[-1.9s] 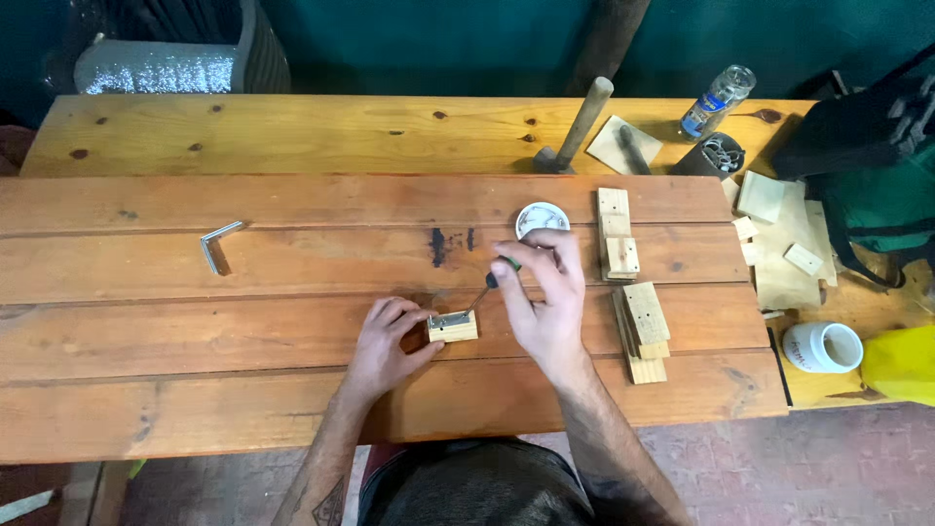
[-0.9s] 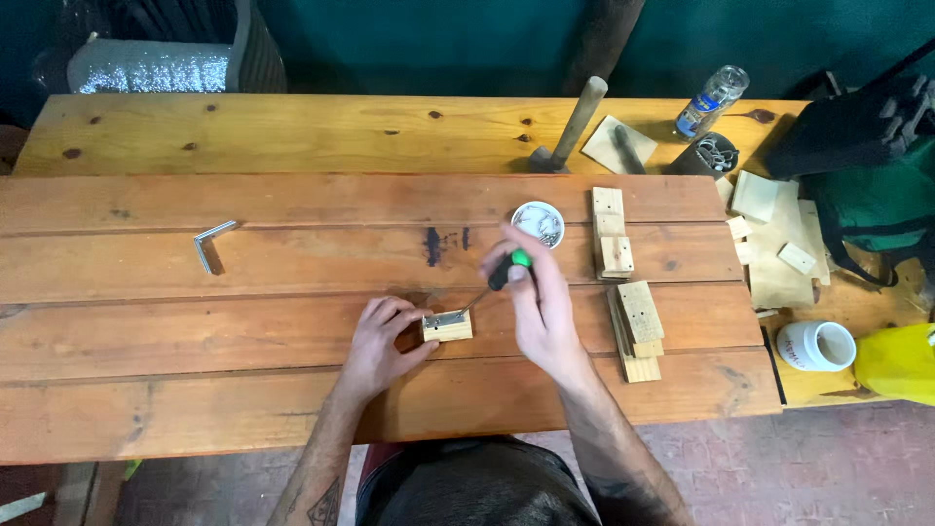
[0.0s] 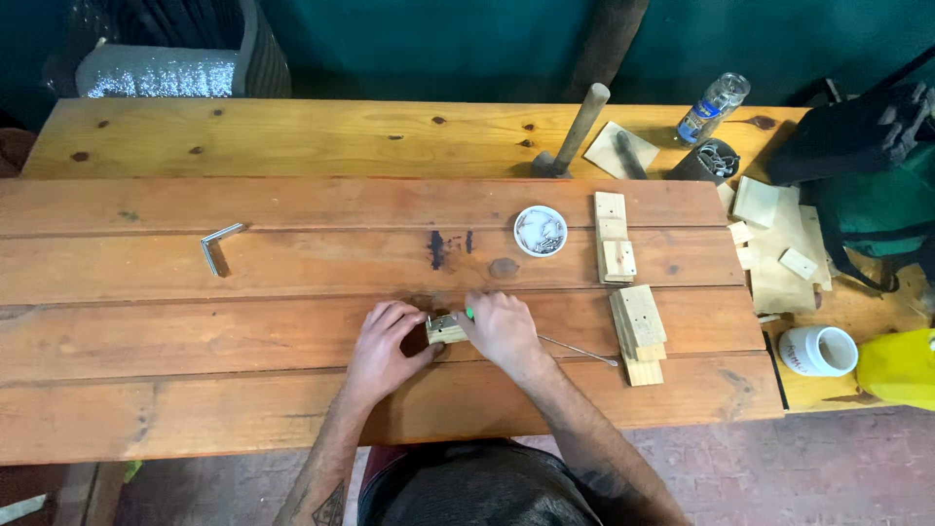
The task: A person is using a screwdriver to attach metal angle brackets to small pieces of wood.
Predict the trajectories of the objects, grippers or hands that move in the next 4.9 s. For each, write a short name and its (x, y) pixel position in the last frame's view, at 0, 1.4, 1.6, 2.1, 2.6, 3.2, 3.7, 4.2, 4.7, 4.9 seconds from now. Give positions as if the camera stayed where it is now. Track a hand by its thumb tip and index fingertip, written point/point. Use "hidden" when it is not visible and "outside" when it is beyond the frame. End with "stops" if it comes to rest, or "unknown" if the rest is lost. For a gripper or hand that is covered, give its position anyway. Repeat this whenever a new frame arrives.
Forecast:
green and black screwdriver: (538, 335) (459, 286) (457, 288) (446, 281) (432, 288) (432, 291) (426, 304) (442, 290) (439, 299) (445, 283)
right hand: (462, 315)/(476, 316) (450, 288)/(448, 268) (444, 288)/(443, 269) (432, 271)/(436, 240) (422, 287)/(413, 267) (437, 281)/(408, 275) (421, 296)/(397, 295) (459, 280)/(434, 265) (434, 296)/(421, 277) (445, 278)/(425, 252)

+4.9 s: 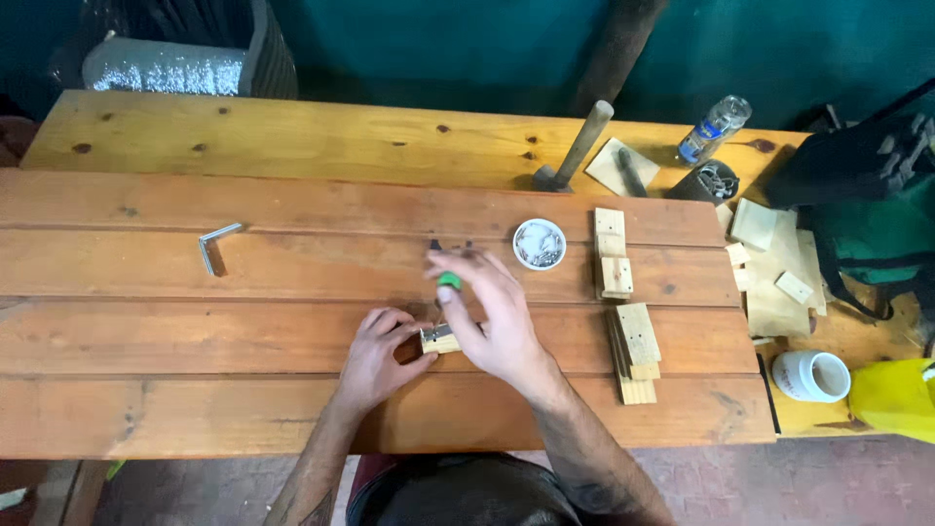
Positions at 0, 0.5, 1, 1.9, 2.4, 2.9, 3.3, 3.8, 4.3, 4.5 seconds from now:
green and black screwdriver: (444, 294) (427, 311) (425, 308) (428, 314) (421, 301) (425, 300) (458, 295) (515, 351) (561, 319) (587, 297)
right hand: (444, 289)/(426, 262) (422, 312)/(404, 289) (432, 304)/(403, 285) (428, 308)/(401, 292) (416, 318)/(393, 304) (419, 322)/(390, 300) (467, 293)/(436, 271) (443, 337)/(442, 323) (499, 285)/(496, 279) (535, 257)/(533, 246)

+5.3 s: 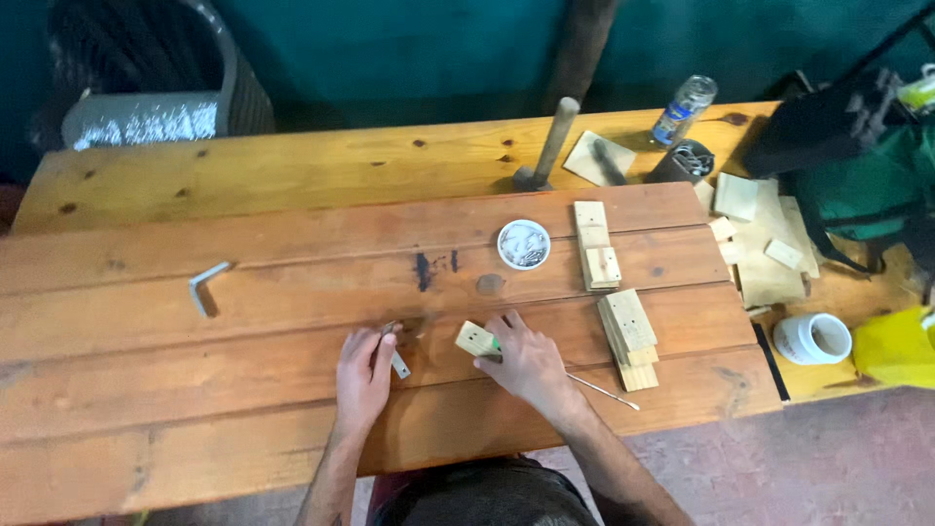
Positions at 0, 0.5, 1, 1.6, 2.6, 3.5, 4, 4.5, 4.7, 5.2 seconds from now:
green and black screwdriver: (560, 371) (616, 382) (599, 389) (608, 381) (617, 378) (622, 387) (705, 372) (689, 259) (680, 244) (646, 326)
small drilled wood block: (479, 340) (538, 334) (547, 331) (539, 338) (551, 332) (550, 337) stops
small drilled wood block: (631, 319) (631, 319) (631, 319) (631, 319) (631, 319) (631, 319) (627, 309) (609, 262) stops
right hand: (481, 366)/(489, 338) (535, 355)/(545, 329) (563, 329)/(556, 318) (537, 362)/(544, 330) (546, 359)/(541, 353) (540, 361)/(561, 337) (615, 327)/(644, 305) (640, 269)/(604, 257) (625, 267)/(597, 267) (540, 324)/(563, 302)

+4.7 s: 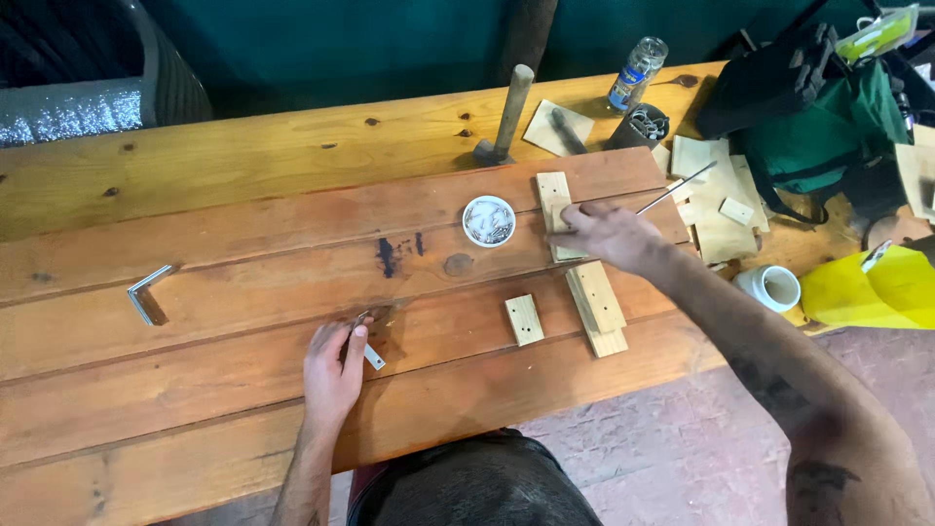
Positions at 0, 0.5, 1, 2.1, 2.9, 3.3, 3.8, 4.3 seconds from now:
green and black screwdriver: (640, 210) (613, 294) (675, 307) (565, 368) (510, 369) (550, 335) (542, 314) (536, 305)
metal angle bracket: (368, 351) (370, 349) (362, 346) (148, 287) (130, 285) stops
small drilled wood block: (524, 320) (524, 320) (604, 285) stops
left hand: (360, 328)/(374, 323) (362, 324)/(372, 326) (354, 325)/(367, 333) (148, 297)/(150, 296) (293, 302)/(281, 278) (293, 302)/(280, 278) (295, 303)/(281, 277) (297, 311)/(285, 284)
right hand: (589, 237)/(561, 239) (509, 302)/(531, 277) (585, 285)/(601, 265) (484, 382)/(480, 333) (474, 395)/(481, 343) (540, 362)/(541, 343) (540, 350)/(541, 323) (537, 334)/(542, 311)

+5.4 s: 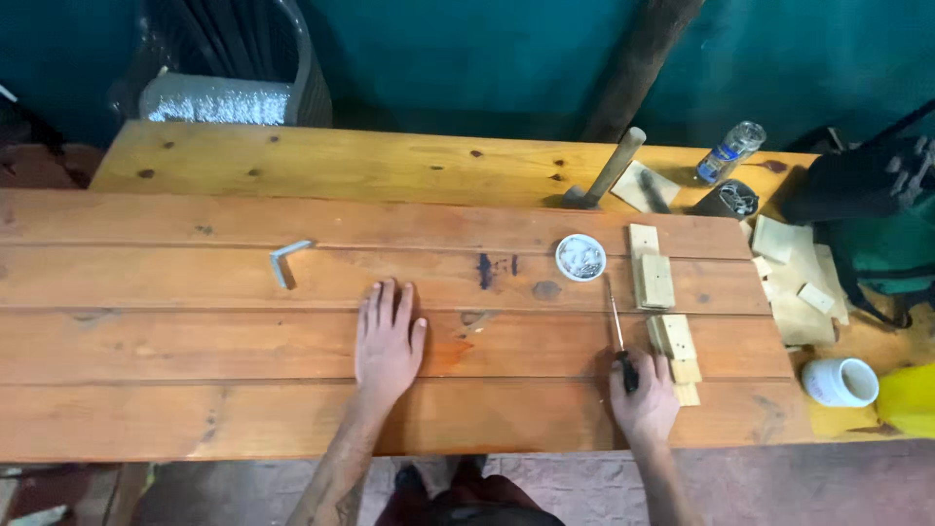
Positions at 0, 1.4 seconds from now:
left hand: (421, 321)/(407, 285) (418, 355)/(405, 316)

